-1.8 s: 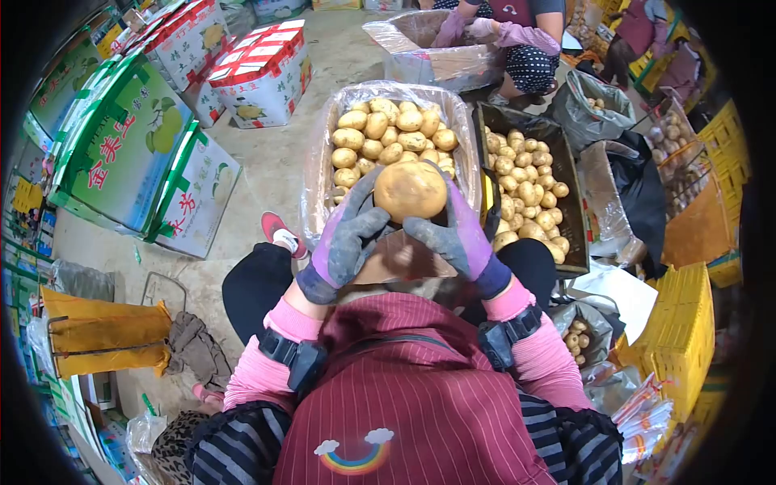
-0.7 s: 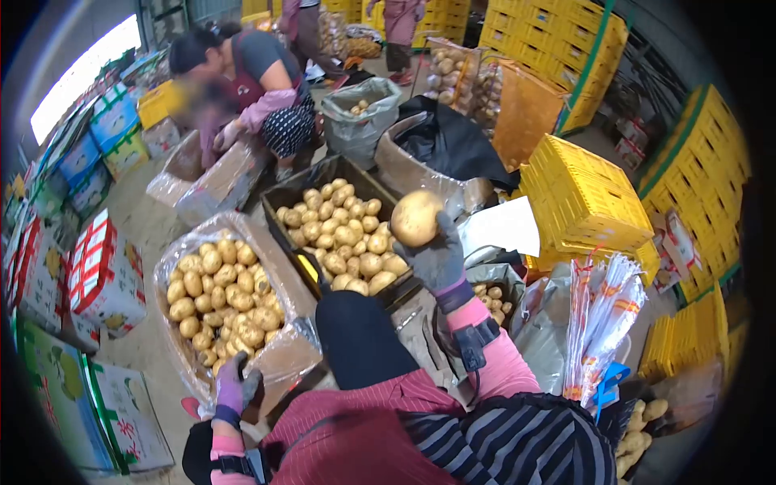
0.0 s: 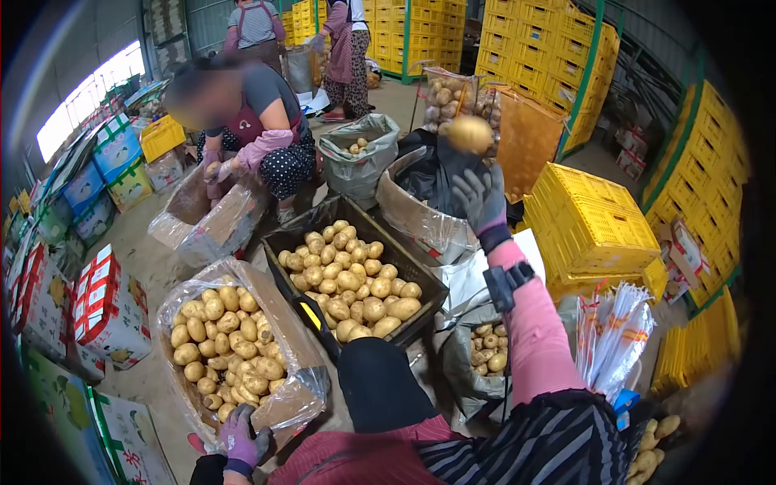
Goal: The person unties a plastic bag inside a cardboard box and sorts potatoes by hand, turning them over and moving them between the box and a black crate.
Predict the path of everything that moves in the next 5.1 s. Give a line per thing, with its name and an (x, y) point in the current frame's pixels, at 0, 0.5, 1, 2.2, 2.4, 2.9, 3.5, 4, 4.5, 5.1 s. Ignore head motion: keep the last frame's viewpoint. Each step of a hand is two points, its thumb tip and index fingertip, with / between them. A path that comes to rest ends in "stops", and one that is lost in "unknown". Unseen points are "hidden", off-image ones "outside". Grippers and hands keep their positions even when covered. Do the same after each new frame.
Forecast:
brownish potato: hidden hidden hidden hidden (203, 368) (205, 382) (201, 387) hidden hidden hidden
left hand: (268, 434)/(251, 411) (267, 433)/(249, 410) (262, 430)/(244, 408) (236, 363)/(220, 362) (209, 369)/(193, 367) (213, 387)/(198, 376) (207, 393)/(193, 379) (229, 366)/(228, 367) (234, 378)/(233, 376) (232, 374)/(227, 367)
right hand: (492, 167)/(472, 167) (400, 288)/(395, 287) (231, 314)/(231, 303) (242, 306)/(240, 304) (242, 309)/(239, 304) (248, 321)/(246, 314) (251, 312)/(252, 307) (239, 342)/(236, 335) stops

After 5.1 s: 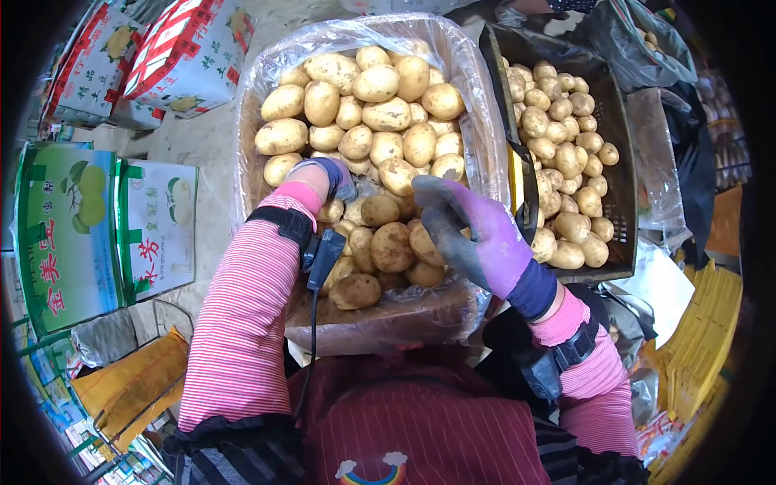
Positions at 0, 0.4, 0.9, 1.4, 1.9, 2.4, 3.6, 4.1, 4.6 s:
smooth yellow potato: (376, 82) (376, 82) (376, 82) (376, 82) (376, 82) hidden (596, 123) hidden hidden
golden oval potato: (411, 78) (411, 78) (411, 78) (411, 78) (411, 78) (411, 78) (407, 77) (397, 91) (556, 137)
left hand: (345, 194)/(340, 174) (352, 209)/(342, 189) (304, 249)/(296, 239) (351, 189)/(353, 186) (371, 116)/(365, 70) (393, 120)/(377, 93) (417, 84)/(393, 58) (403, 94)/(395, 72) (432, 96)/(421, 81)
right hand: (432, 222)/(425, 183) (421, 227)/(414, 191) (414, 224)/(398, 194) (416, 217)/(406, 185) (502, 132)/(489, 109) (511, 144)/(502, 121) (626, 144)/(589, 129) (556, 147)/(532, 126) (603, 136)/(565, 128)

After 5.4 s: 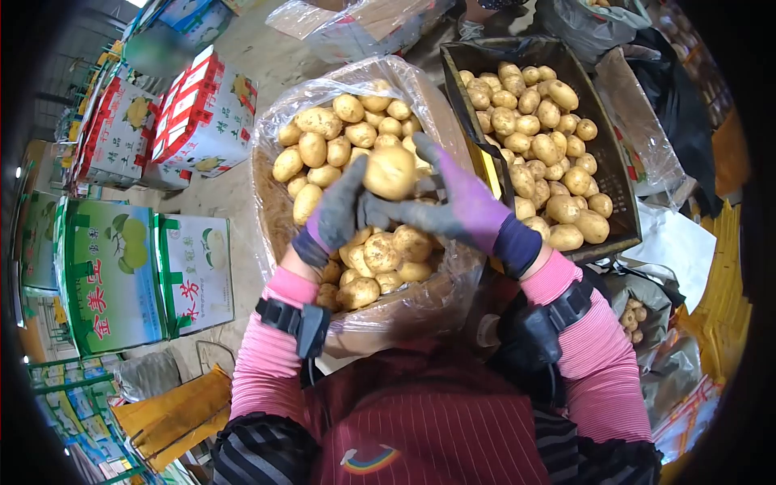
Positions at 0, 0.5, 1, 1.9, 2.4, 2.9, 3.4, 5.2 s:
round yellow potato: (390, 172) (531, 105) hidden hidden hidden hidden hidden hidden
long oval potato: hidden hidden (338, 192) (405, 274) stops
round pale potato: hidden hidden hidden hidden hidden (358, 170) (531, 98) hidden
left hand: (359, 157)/(398, 168) (328, 147)/(300, 130) (330, 218)/(322, 160) (332, 164)/(331, 149) (388, 181)/(377, 158) (328, 167)/(357, 159) (323, 158)/(320, 154) (275, 175)/(276, 147)
right hand: (400, 208)/(417, 146) (504, 100)/(487, 105) (392, 220)/(391, 168) (410, 287)/(387, 251) (403, 251)/(395, 228) (405, 220)/(403, 156) (519, 108)/(496, 107) (419, 143)/(414, 142)

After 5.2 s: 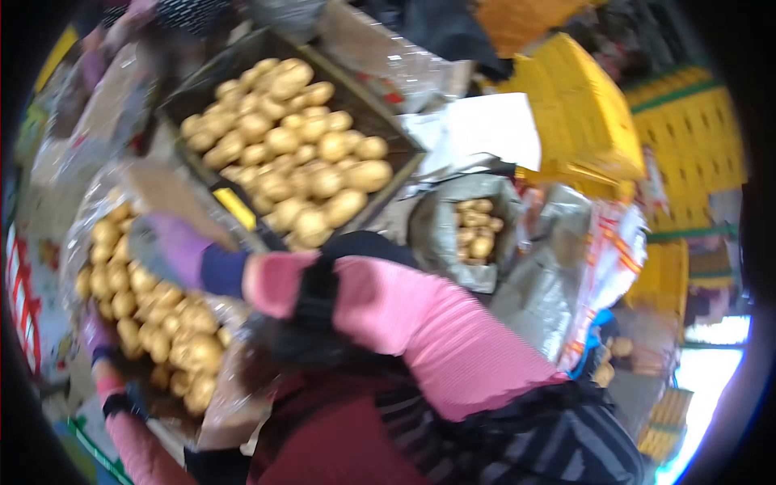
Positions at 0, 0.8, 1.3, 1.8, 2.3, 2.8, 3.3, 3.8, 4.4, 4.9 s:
yellow oval potato: hidden hidden hidden hidden (116, 318) (189, 130) hidden hidden hidden hidden
yellow oval potato: hidden hidden hidden hidden hidden hidden (112, 312) (147, 298) hidden hidden
left hand: (102, 322)/(89, 297) (116, 347)/(123, 318) (101, 283)/(86, 272) (115, 288)/(98, 264) (102, 328)/(113, 309) (121, 310)/(106, 299) (111, 315)/(108, 303) (132, 336)/(155, 321) (157, 288)/(140, 260) (138, 340)/(159, 320)
right hand: (138, 243)/(138, 243) (154, 223)/(151, 236) (145, 210)/(150, 207) (205, 107)/(203, 103) (142, 312)/(127, 253) (175, 151)/(173, 160) (131, 256)/(140, 239) (145, 311)/(142, 281) (141, 212)/(146, 217) (178, 381)/(151, 321)

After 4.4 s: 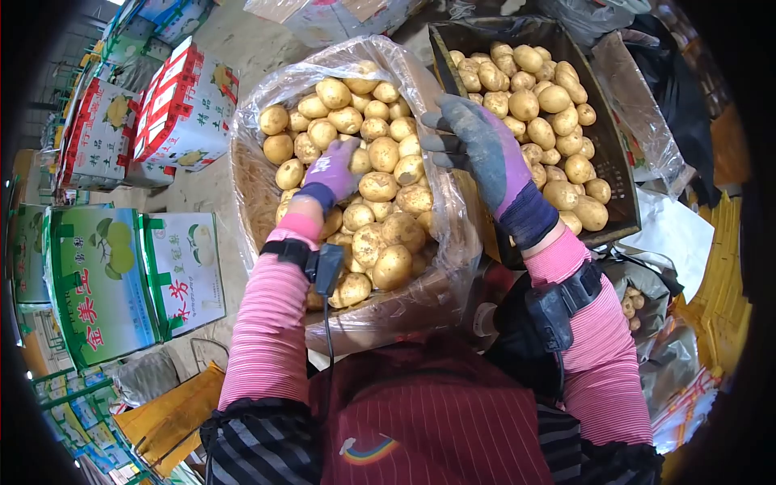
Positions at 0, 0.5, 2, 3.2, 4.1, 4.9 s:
pale oval potato: hidden (374, 248) (512, 71) hidden hidden hidden
left hand: (355, 176)/(352, 140) (332, 214)/(368, 211) (295, 185)/(308, 175) (322, 137)/(345, 141) (322, 121)/(311, 92) (323, 117)/(308, 95)
right hand: (451, 106)/(434, 112) (375, 288)/(363, 207) (521, 90)/(496, 90) (402, 164)/(410, 137) (459, 107)/(443, 106) (400, 140)/(398, 129)

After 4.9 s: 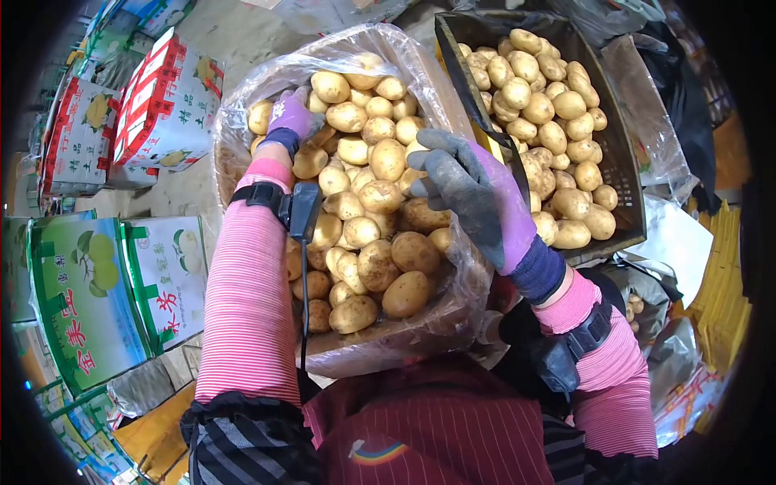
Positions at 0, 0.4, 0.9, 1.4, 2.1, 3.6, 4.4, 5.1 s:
large pale potato: hidden (330, 192) (560, 80) hidden hidden hidden hidden hidden
pale oval potato: (330, 86) (330, 86) (328, 106) (333, 154) (560, 85) hidden hidden hidden
large yellow potato: (364, 70) (364, 70) (364, 70) (364, 70) (366, 70) (453, 175) hidden hidden
left hand: (318, 115)/(301, 90) (295, 165)/(338, 172) (333, 120)/(319, 86) (302, 131)/(348, 139) (381, 86)/(342, 58) (332, 187)/(365, 176) (353, 102)/(356, 78) (338, 198)/(374, 174)
right hand: (431, 161)/(421, 141) (407, 207)/(400, 175) (556, 103)/(520, 100) (450, 170)/(430, 153) (543, 113)/(502, 105) (469, 173)/(434, 159) (527, 126)/(494, 115) (413, 258)/(422, 169)

